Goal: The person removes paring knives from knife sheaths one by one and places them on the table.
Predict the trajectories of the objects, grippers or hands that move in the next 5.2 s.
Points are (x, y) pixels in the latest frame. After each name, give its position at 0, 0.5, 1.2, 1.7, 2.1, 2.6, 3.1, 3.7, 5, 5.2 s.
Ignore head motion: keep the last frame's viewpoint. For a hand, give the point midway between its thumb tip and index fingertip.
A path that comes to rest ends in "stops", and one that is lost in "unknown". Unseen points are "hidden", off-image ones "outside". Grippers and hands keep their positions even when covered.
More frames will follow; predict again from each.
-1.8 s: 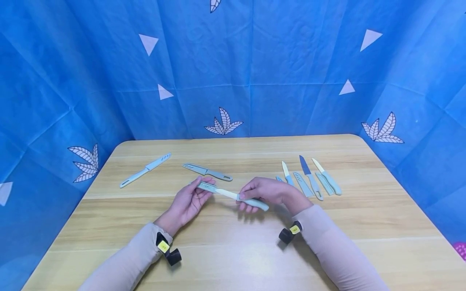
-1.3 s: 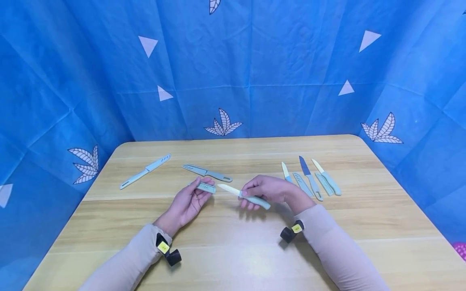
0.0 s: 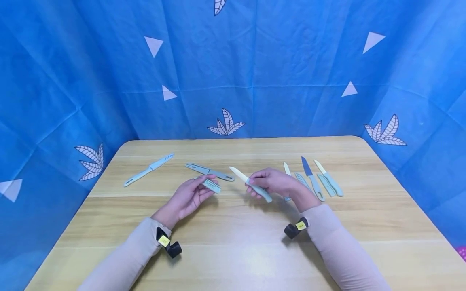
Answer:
small paring knife with solid mint handle: (251, 184) (256, 180) (262, 174) (265, 172) (267, 171) (269, 172) (268, 174) (269, 175) (269, 180) (268, 180)
small mint knife sheath: (212, 186) (218, 184) (228, 177) (236, 174) (242, 174) (249, 174) (255, 180) (259, 182) (261, 185) (261, 187)
left hand: (206, 176) (212, 175) (223, 169) (232, 166) (238, 166) (246, 167) (254, 172) (258, 174) (260, 180) (260, 182)
right hand: (246, 185) (251, 180) (257, 174) (260, 171) (261, 169) (264, 170) (264, 172) (265, 174) (264, 178) (264, 178)

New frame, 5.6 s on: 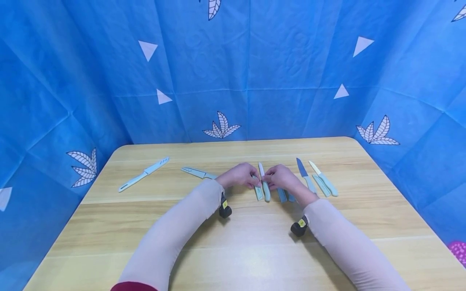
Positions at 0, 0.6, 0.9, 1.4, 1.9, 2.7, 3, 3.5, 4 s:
left hand: (257, 185) (256, 180) (257, 181) (253, 180) (235, 173) (202, 161) (196, 160) (192, 163) (191, 163)
right hand: (260, 179) (261, 179) (262, 180) (261, 178) (258, 169) (235, 165) (226, 167) (221, 169) (216, 173)

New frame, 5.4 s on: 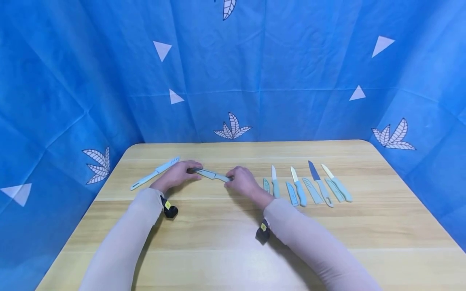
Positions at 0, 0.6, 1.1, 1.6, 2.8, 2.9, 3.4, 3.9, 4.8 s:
larger paring knife with slotted mint handle: (216, 175) (216, 177) (215, 175) (214, 175) (219, 173) (221, 173) (225, 178) (231, 182) (237, 187)
wide mint knife sheath with slits: (204, 173) (203, 174) (203, 175) (201, 173) (206, 173) (207, 173) (211, 176) (216, 180) (223, 184)
left hand: (199, 172) (199, 172) (201, 174) (199, 174) (204, 173) (205, 174) (209, 177) (214, 181) (220, 182)
right hand: (222, 181) (225, 180) (223, 178) (223, 176) (227, 171) (228, 171) (230, 177) (231, 185) (238, 190)

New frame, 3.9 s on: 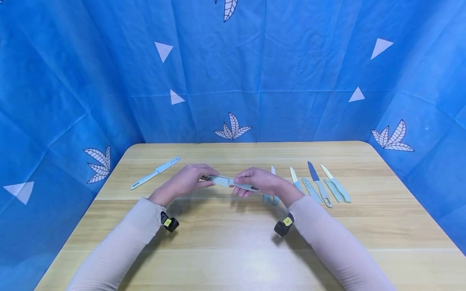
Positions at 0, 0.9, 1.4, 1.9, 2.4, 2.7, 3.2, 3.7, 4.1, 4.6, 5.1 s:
larger paring knife with slotted mint handle: (231, 182) (237, 187) (239, 187) (237, 190) (239, 195) (244, 200) (249, 205) stops
wide mint knife sheath with slits: (216, 180) (223, 183) (224, 183) (222, 187) (224, 193) (229, 196) (233, 201) stops
left hand: (214, 181) (220, 182) (218, 177) (211, 177) (215, 181) (220, 185) (225, 190) stops
right hand: (231, 185) (237, 190) (239, 190) (236, 193) (239, 198) (243, 202) (247, 208) (249, 210) stops

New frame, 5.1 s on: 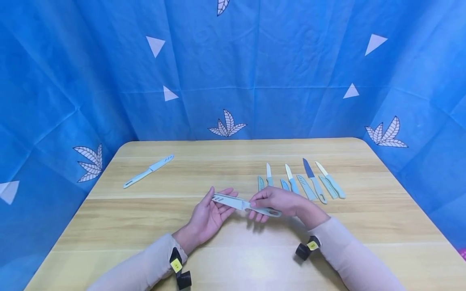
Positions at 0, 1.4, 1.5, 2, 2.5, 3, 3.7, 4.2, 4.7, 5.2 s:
larger paring knife with slotted mint handle: (245, 205) (249, 205) (249, 205) (252, 204) (254, 204) (256, 203) (261, 201) (265, 200) (266, 199) (267, 194)
wide mint knife sheath with slits: (227, 201) (226, 200) (226, 200) (224, 199) (224, 197) (223, 197) (220, 194) (218, 191) (216, 189) (215, 188)
left hand: (218, 189) (216, 188) (216, 188) (215, 187) (214, 185) (213, 185) (210, 182) (208, 180) (205, 178) (205, 177)
right hand: (247, 210) (249, 210) (249, 210) (252, 209) (254, 209) (256, 208) (261, 205) (265, 203) (268, 203) (267, 199)

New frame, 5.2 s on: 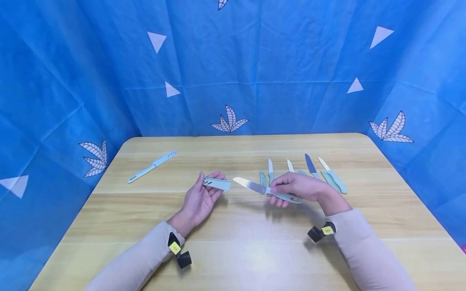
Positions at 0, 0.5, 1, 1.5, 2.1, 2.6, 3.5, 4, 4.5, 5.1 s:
larger paring knife with slotted mint handle: (268, 190) (269, 186) (267, 177) (261, 175) (257, 169) (255, 167) (252, 168) (251, 170) (250, 174) (249, 175)
wide mint knife sheath with slits: (217, 184) (222, 182) (225, 179) (226, 176) (226, 173) (229, 173) (235, 174) (237, 177) (239, 181) (240, 182)
left hand: (207, 173) (213, 171) (216, 167) (218, 164) (221, 160) (222, 160) (232, 161) (237, 166) stops
right hand: (268, 195) (268, 190) (266, 181) (259, 178) (254, 172) (251, 169) (249, 170) (248, 172) stops

